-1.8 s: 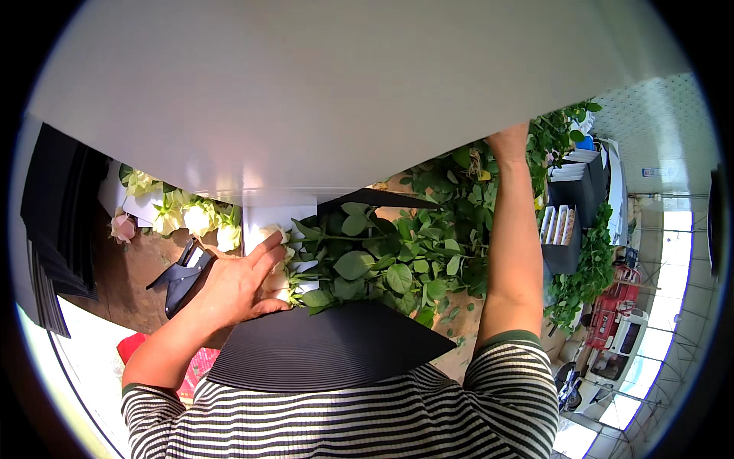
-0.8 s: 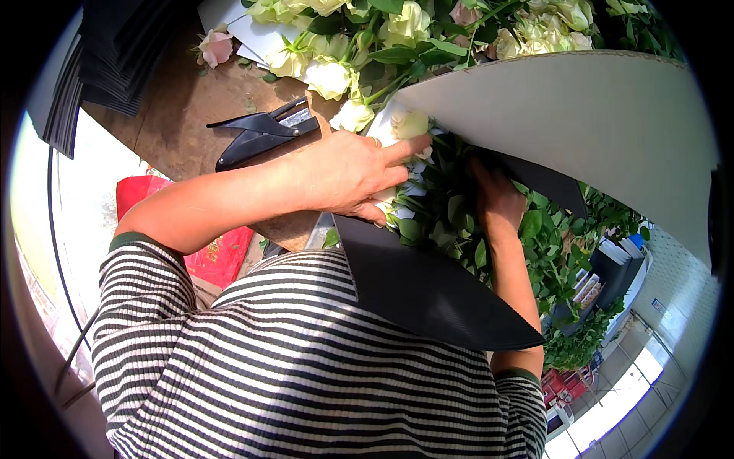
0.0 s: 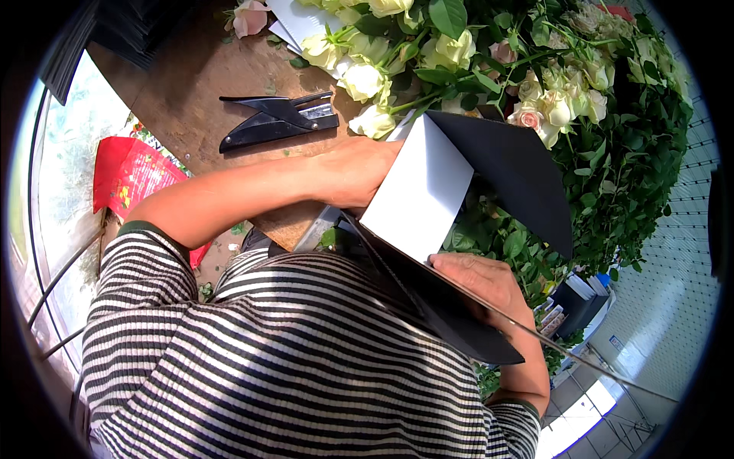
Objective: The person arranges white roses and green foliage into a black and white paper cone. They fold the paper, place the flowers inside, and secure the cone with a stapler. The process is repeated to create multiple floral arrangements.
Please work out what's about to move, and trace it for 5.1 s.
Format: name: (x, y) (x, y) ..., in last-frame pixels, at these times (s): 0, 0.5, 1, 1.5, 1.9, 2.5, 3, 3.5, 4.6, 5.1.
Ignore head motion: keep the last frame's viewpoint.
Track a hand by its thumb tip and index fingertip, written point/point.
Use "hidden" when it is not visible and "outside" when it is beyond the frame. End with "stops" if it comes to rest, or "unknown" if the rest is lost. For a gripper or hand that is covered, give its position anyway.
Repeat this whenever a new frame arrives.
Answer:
long white paper strip: (424, 212) (413, 277) (396, 285) (403, 295) (409, 291) (400, 291) (401, 289) (393, 295) (409, 305) (442, 321)
peach-tinted cream rose: hidden hidden hidden (526, 271) (402, 239) (391, 235) (390, 235) (387, 232) (389, 233) hidden
bunch of cream roses: hidden hidden hidden hidden hidden (588, 115) (704, 210) (567, 130) (678, 149) (426, 192)
left hand: (407, 199)/(428, 170) (390, 223)/(394, 218) (388, 222)/(389, 217) (401, 220)/(414, 209) (392, 248)/(397, 225) (382, 244)/(390, 225) (384, 248)/(389, 226) (384, 246)/(390, 226) (383, 249)/(387, 228) (409, 243)/(417, 218)
right hand: (448, 287)/(439, 267) (423, 267)/(407, 250) (603, 153)/(609, 146) (585, 305)/(591, 301) (445, 283)/(438, 270) (586, 191)/(590, 179) (660, 220)/(664, 212) (560, 193)/(575, 179) (673, 243)/(684, 218) (493, 251)/(496, 222)

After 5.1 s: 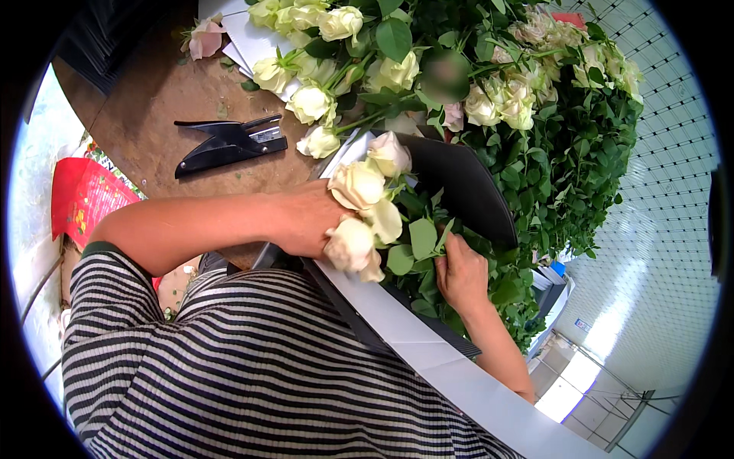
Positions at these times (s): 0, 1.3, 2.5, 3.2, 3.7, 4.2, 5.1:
long white paper strip: (396, 327) (363, 303) (365, 309) (355, 304) (354, 317) (359, 319) (384, 320)
bunch of cream roses: (373, 207) (371, 192) (379, 196) (370, 190) (368, 197) (369, 195) (371, 188)
pale pink rose: (453, 116) (453, 116) (453, 116) (453, 116) (453, 116) (656, 305) (388, 167)
left hand: (358, 257)/(364, 232) (328, 252)/(346, 241) (331, 249)/(355, 227) (326, 250)/(356, 220) (324, 254)/(368, 208) (328, 253)/(371, 205) (335, 255)/(372, 208)
right hand: (441, 258)/(442, 231) (367, 231)/(372, 230) (386, 231)/(382, 217) (394, 209)/(390, 181) (509, 192)/(512, 183) (605, 325)/(615, 322) (460, 234)/(467, 215)

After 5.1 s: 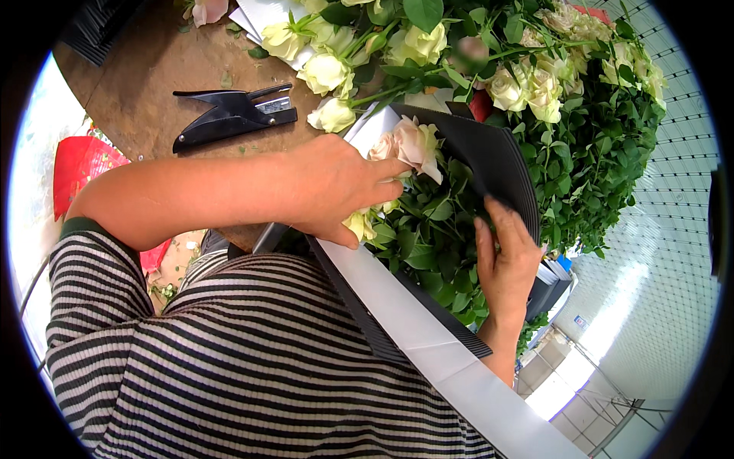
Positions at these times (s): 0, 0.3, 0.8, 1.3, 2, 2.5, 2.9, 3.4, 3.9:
long white paper strip: (396, 310) (394, 307) (394, 307) (378, 303) (415, 173) (450, 161) (483, 175) (533, 122) (536, 158)
white rose: hidden hidden hidden hidden hidden hidden (654, 236) (679, 364) (406, 233)
left hand: (345, 238)/(387, 188) (346, 240)/(382, 191) (346, 243)/(381, 189) (357, 239)/(377, 186) (418, 159)/(413, 129) (415, 251)/(462, 176) (420, 233)/(456, 166) (431, 195)/(449, 148) (465, 182)/(446, 153)
right hand: (480, 221)/(488, 201) (426, 163)/(438, 150) (422, 169)/(430, 155) (419, 196)/(429, 168) (487, 225)/(495, 213) (587, 177)/(589, 169) (601, 227)/(608, 219) (657, 329)/(660, 322) (469, 294)/(474, 283)

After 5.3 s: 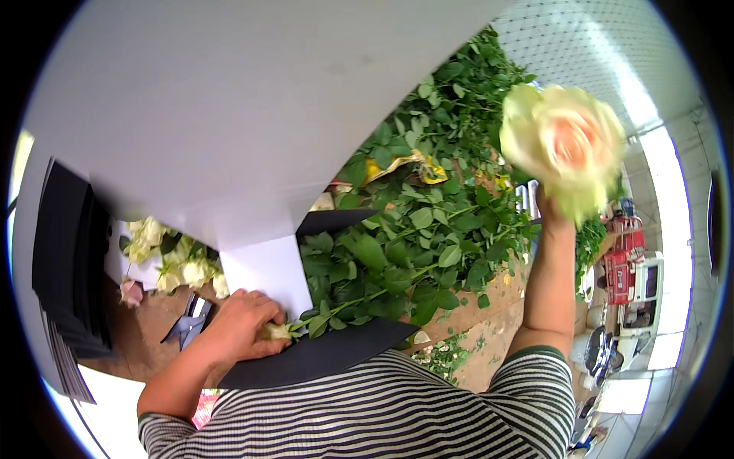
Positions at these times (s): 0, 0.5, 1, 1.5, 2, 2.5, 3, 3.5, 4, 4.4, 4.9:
peach-centred cream rose: (564, 149) (275, 298) (282, 317) (269, 316) (272, 319) (278, 319) (284, 320) (291, 324) (292, 326) (281, 321) (288, 314)
cream rose: hidden hidden hidden hidden (640, 145) (294, 268) (274, 285) (274, 275) (281, 276) (270, 281) (269, 286)
blush cream rose: hidden hidden hidden hidden hidden hidden hidden hidden (333, 143) hidden (283, 248)
left hand: (283, 345)/(276, 324) (275, 346)/(282, 326) (290, 342)/(280, 292) (279, 348)/(270, 307) (280, 344)/(274, 306) (281, 342)/(277, 303) (280, 348)/(282, 306) (292, 344)/(275, 289) (294, 348)/(278, 291) (283, 343)/(269, 284) (288, 343)/(274, 286)
right hand: (537, 144)/(545, 126) (326, 291)/(291, 288) (337, 303)/(301, 300) (330, 166)/(323, 156) (656, 131)/(654, 123) (372, 266)/(338, 255) (304, 283)/(291, 271) (417, 213)/(404, 205) (370, 144)/(353, 133) (651, 175)/(644, 147) (343, 241)/(306, 239)

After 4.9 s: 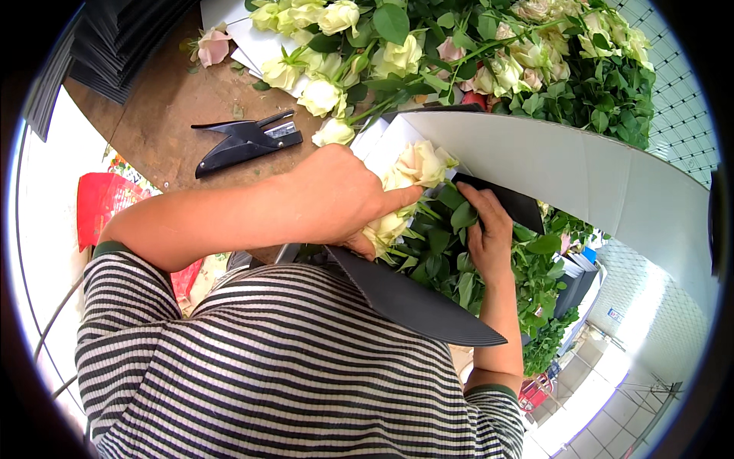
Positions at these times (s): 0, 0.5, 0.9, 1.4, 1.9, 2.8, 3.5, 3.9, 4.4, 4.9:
peach-centred cream rose: (388, 227) (387, 236) (387, 237) (387, 240) (387, 242) (388, 249) (387, 243) (386, 239) (384, 234) (385, 232)
blush cream rose: (424, 164) (424, 166) (407, 181) (403, 179) (410, 174) (407, 169) (404, 178) (404, 171) (403, 163) (400, 170)
greenish white rose: hidden hidden hidden (674, 242) (685, 99) (416, 1) stops
long-stemmed white rose: (334, 133) (334, 133) (334, 133) (334, 133) (334, 133) (352, 97) outside stops
cream rose: hidden hidden hidden hidden hidden hidden hidden (698, 316) (476, 169) (423, 144)
left hand: (358, 251)/(400, 191) (359, 241)/(399, 203) (363, 254)/(390, 219) (360, 253)/(395, 212) (365, 258)/(441, 198) (361, 252)/(422, 192) (362, 254)/(417, 210) (362, 253)/(418, 191) (359, 243)/(401, 193) (361, 247)/(400, 195)
right hand: (474, 213)/(461, 184) (470, 219)/(448, 186) (639, 204)/(630, 204) (636, 239)/(636, 232) (691, 178)/(699, 148) outside (510, 124)/(512, 113) (671, 277)/(673, 271) (498, 208)/(501, 190) (449, 176)/(444, 150)

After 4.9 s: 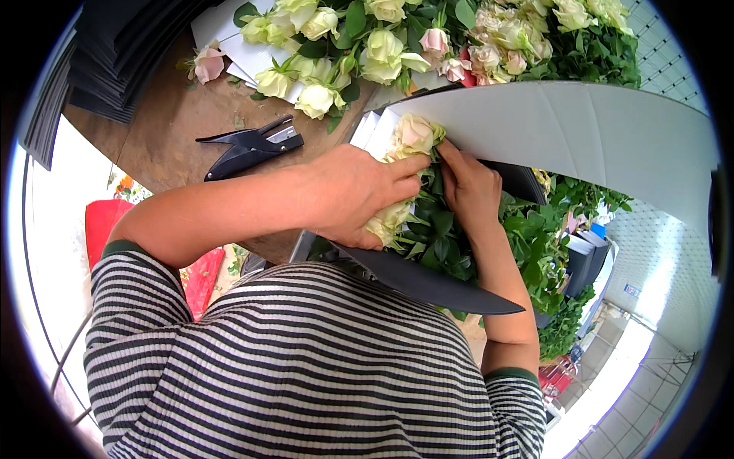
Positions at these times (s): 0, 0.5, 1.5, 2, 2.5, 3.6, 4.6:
long white paper strip: (528, 126) (528, 126) (393, 196) (418, 213) (427, 220) (429, 222) (411, 260)
left hand: (369, 238)/(401, 185) (364, 234)/(398, 182) (368, 169)/(384, 147) (371, 244)/(387, 223) (376, 249)/(394, 227) (386, 261)/(395, 237) (381, 259)/(395, 234)
right hand: (446, 164)/(439, 139) (438, 162)/(431, 138) (439, 289)/(418, 261) (549, 102)/(544, 92) (650, 172)/(647, 162) (583, 108)/(577, 102) (493, 263)/(501, 238)

